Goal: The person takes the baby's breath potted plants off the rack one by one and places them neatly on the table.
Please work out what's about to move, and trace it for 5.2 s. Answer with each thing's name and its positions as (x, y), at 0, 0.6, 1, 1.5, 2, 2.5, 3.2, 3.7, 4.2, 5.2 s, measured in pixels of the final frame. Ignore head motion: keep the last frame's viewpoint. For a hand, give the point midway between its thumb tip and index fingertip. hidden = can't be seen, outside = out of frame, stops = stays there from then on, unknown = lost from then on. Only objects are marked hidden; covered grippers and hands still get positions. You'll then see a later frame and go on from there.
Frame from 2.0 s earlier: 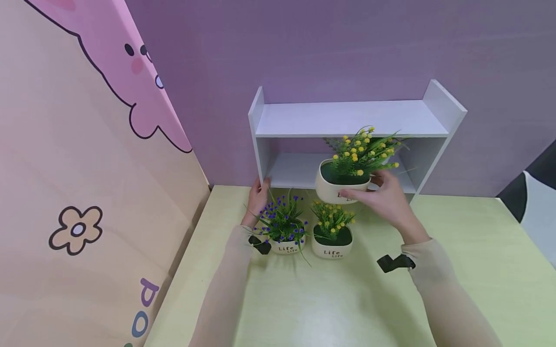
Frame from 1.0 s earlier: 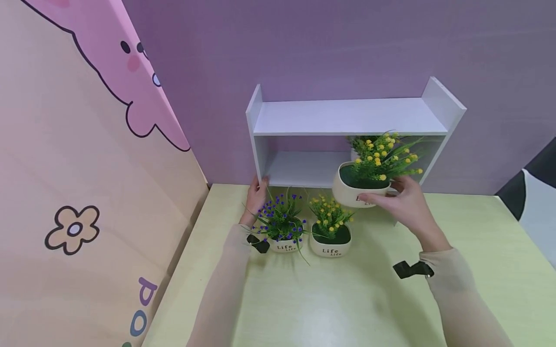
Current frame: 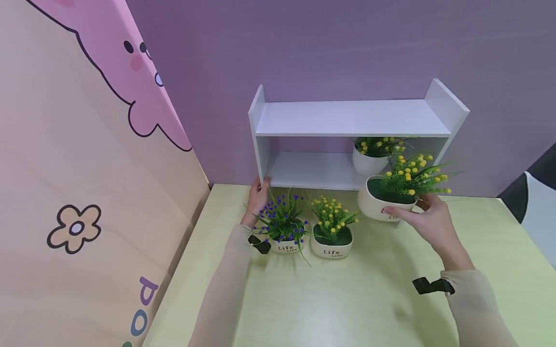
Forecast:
yellow flowers in oval cream pot: (394, 192) (405, 200) (403, 209) (393, 224) (389, 229) (385, 233) stops
right hand: (403, 195) (412, 207) (413, 215) (407, 228) unknown

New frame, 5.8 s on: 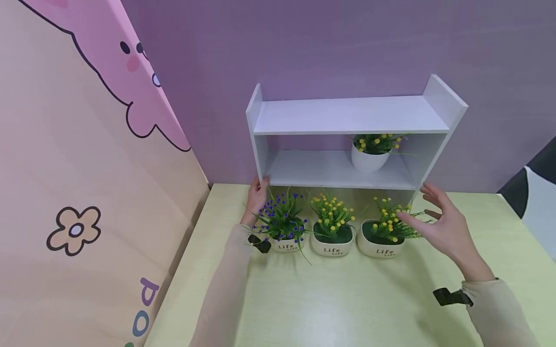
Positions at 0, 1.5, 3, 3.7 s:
right hand: (417, 197) (399, 166) (381, 149) (383, 148)

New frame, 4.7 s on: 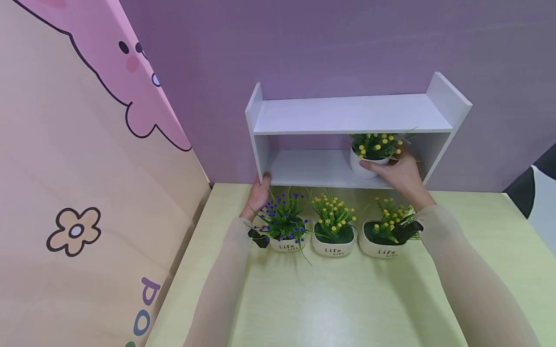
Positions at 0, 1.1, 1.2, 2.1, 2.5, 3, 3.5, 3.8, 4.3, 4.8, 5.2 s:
yellow flowers in round white pot: (371, 154) (373, 159) (373, 159) (380, 164) (384, 166) (387, 168) (393, 169) (399, 170) (410, 174) (422, 179) (429, 183)
right hand: (381, 152) (382, 161) (382, 161) (395, 165) (403, 168) (406, 170) (411, 172) (416, 174) unknown

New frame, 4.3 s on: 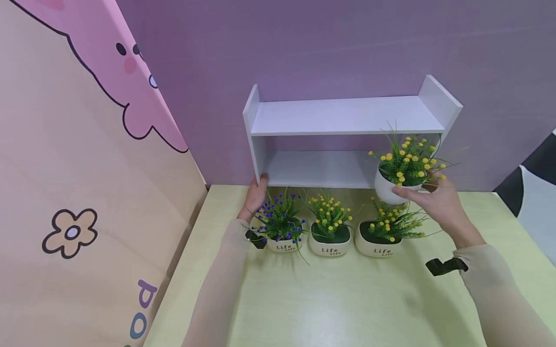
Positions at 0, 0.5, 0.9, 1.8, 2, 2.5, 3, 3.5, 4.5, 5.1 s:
yellow flowers in round white pot: (404, 174) (416, 179) (422, 183) (438, 188) (440, 191) (445, 198) (447, 210) (449, 219) (439, 233) (439, 238)

